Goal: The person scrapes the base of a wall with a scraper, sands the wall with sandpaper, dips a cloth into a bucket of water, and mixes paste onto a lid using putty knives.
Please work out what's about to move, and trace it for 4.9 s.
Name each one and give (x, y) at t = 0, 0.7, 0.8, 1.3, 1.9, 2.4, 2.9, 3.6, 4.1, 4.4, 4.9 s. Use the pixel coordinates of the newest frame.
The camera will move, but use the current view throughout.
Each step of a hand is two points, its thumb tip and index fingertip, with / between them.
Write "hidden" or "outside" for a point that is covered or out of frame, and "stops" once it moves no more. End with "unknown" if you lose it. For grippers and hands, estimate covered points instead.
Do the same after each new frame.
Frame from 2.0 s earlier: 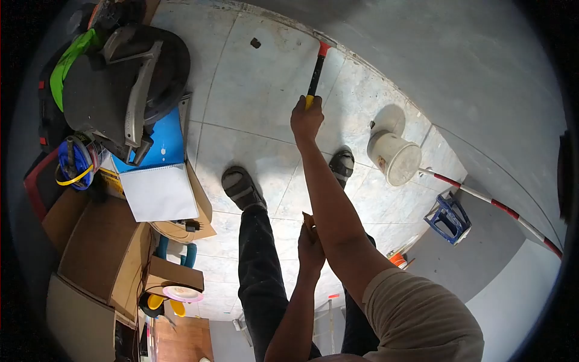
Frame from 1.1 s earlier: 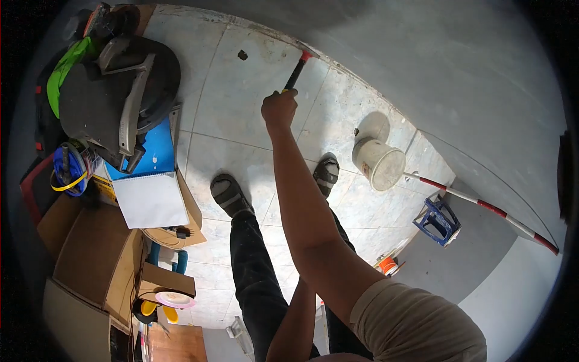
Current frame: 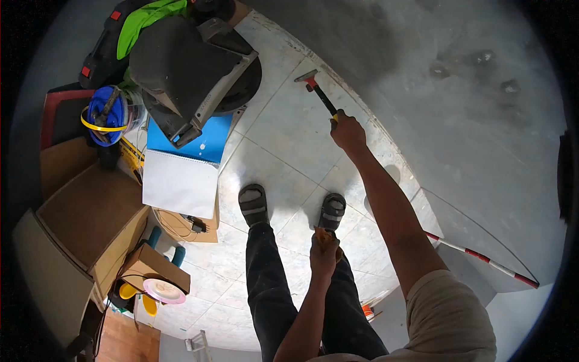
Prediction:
long scraper with red, black and yellow handle: (324, 99) (353, 119) (364, 136) (334, 92) (359, 129) (377, 148) (368, 165) (364, 188) (278, 164) (269, 171) (269, 171)
orange-yellow cloth: (326, 239) (348, 246) (348, 245) (349, 244) (353, 249) (354, 251) (355, 250) (357, 245) (318, 240) (300, 245) (306, 317)
left hand: (337, 242)/(329, 234) (358, 246)/(352, 243) (359, 246)/(352, 242) (359, 247)/(352, 243) (362, 251)/(355, 248) (363, 253)/(356, 249) (365, 255)/(357, 247) (366, 251)/(357, 241) (329, 240)/(320, 233) (309, 243)/(303, 238) (318, 326)/(311, 315)
right hand: (332, 118)/(338, 114) (360, 143)/(365, 140) (369, 162)/(373, 158) (353, 117)/(351, 111) (369, 155)/(371, 150) (379, 171)/(382, 170) (366, 190)/(369, 192) (356, 210)/(357, 207) (291, 193)/(296, 181) (289, 205)/(292, 193) (412, 295)/(418, 287)

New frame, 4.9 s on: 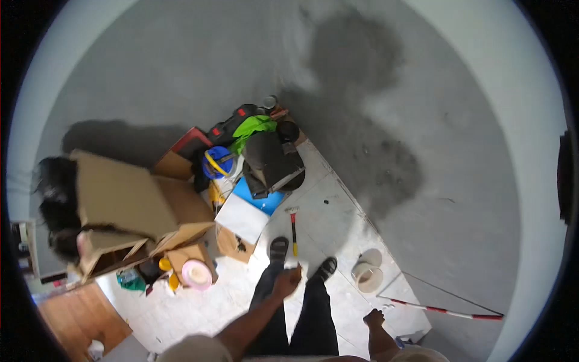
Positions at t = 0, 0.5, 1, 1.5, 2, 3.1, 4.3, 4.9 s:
orange-yellow cloth: (298, 269) (220, 290) (168, 351) (176, 337) hidden (124, 342) outside outside
left hand: (301, 277)/(300, 269) (218, 287)/(222, 293) (173, 346)/(174, 349) (182, 339)/(183, 333) (138, 344)/(138, 342) (131, 345)/(131, 343) outside outside
right hand: (367, 316)/(373, 313) (327, 324)/(333, 315) outside outside outside outside outside outside

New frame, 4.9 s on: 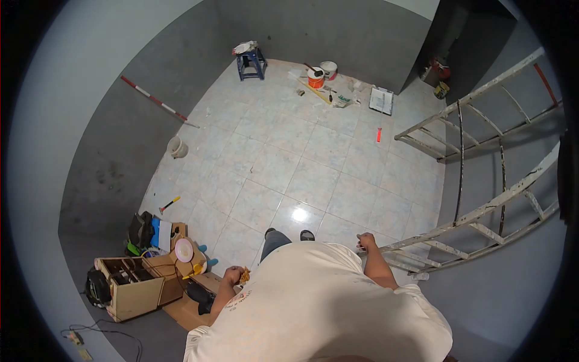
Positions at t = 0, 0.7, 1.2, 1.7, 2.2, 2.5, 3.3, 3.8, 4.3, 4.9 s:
orange-yellow cloth: (243, 276) (253, 229) (262, 222) (273, 214) (264, 208) (216, 211) (161, 212) (130, 151) (124, 140) (109, 118)
left hand: (243, 269)/(244, 269) (258, 231)/(257, 220) (242, 247)/(239, 245) (278, 218)/(273, 212) (269, 216)/(256, 208) (214, 221)/(209, 210) (152, 229)/(152, 222) (140, 160)/(132, 153) (122, 133)/(124, 136) (105, 124)/(107, 126)
right hand: (356, 234)/(358, 237) (357, 272)/(359, 269) (366, 238)/(365, 240) (344, 229)/(348, 219) (284, 206)/(284, 205) (236, 190)/(237, 190) (162, 187)/(164, 188) (128, 147)/(129, 147) (121, 129)/(119, 119) (108, 120)/(109, 118)

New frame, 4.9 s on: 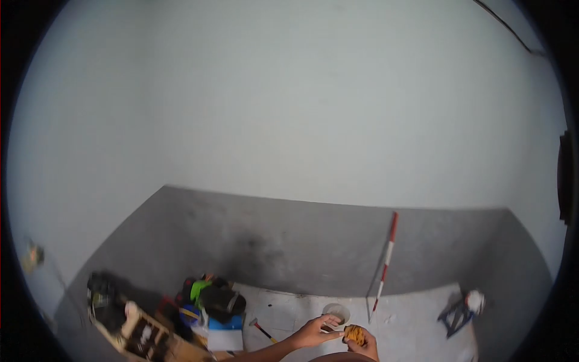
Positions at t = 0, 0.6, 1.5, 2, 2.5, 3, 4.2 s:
orange-yellow cloth: (355, 335) (432, 314) (441, 270) (430, 271) (412, 307) outside outside
left hand: (340, 334)/(338, 324) (392, 314)/(387, 308) (433, 274)/(429, 265) (421, 271)/(413, 266) (411, 310)/(407, 309) outside outside
right hand: (351, 337)/(353, 331) (433, 305)/(433, 303) (440, 271)/(435, 272) (428, 267)/(424, 270) (416, 315)/(405, 311) outside outside

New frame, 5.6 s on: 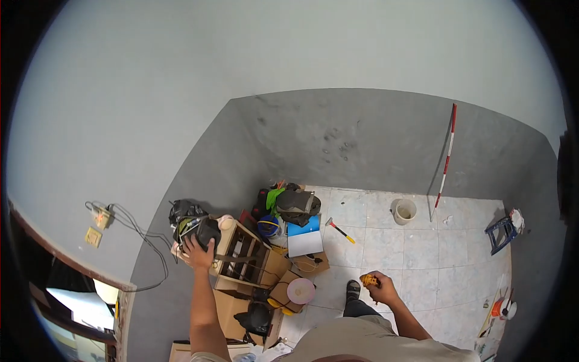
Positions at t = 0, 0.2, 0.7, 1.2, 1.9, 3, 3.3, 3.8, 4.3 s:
orange-yellow cloth: (369, 281) (383, 263) (384, 236) (388, 218) (375, 208) (346, 196) (348, 198) (357, 198) (401, 209)
left hand: (213, 242)/(192, 235) (216, 239)/(194, 236) (222, 238)/(196, 234) (214, 238)/(204, 232) (216, 231)/(198, 226) (213, 234)/(207, 230) (214, 233)/(205, 229) (205, 222)/(187, 222) (307, 154)/(291, 142)
right hand: (367, 286)/(367, 278) (383, 265)/(381, 260) (381, 237)/(380, 232) (386, 220)/(384, 214) (373, 210)/(371, 205) (347, 199)/(343, 192) (348, 200)/(344, 194) (359, 199)/(357, 195) (401, 216)/(401, 205)

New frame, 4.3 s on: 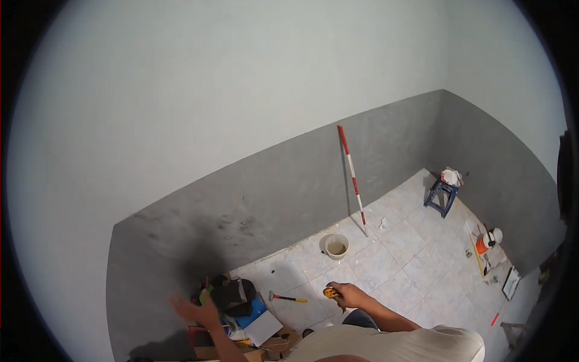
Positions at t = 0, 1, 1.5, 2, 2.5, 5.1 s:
orange-yellow cloth: (331, 292) (468, 225) (463, 175) (459, 159) (449, 115) (441, 125)
left hand: (201, 293)/(177, 292) (466, 223)/(465, 222) (464, 174)/(463, 176) (440, 139)/(438, 135) (425, 68)/(424, 64) (427, 69)/(428, 64)
right hand: (335, 298)/(329, 288) (469, 228)/(473, 216) (463, 177)/(466, 171) (456, 158)/(459, 158) (448, 115)/(450, 115) (443, 123)/(441, 126)

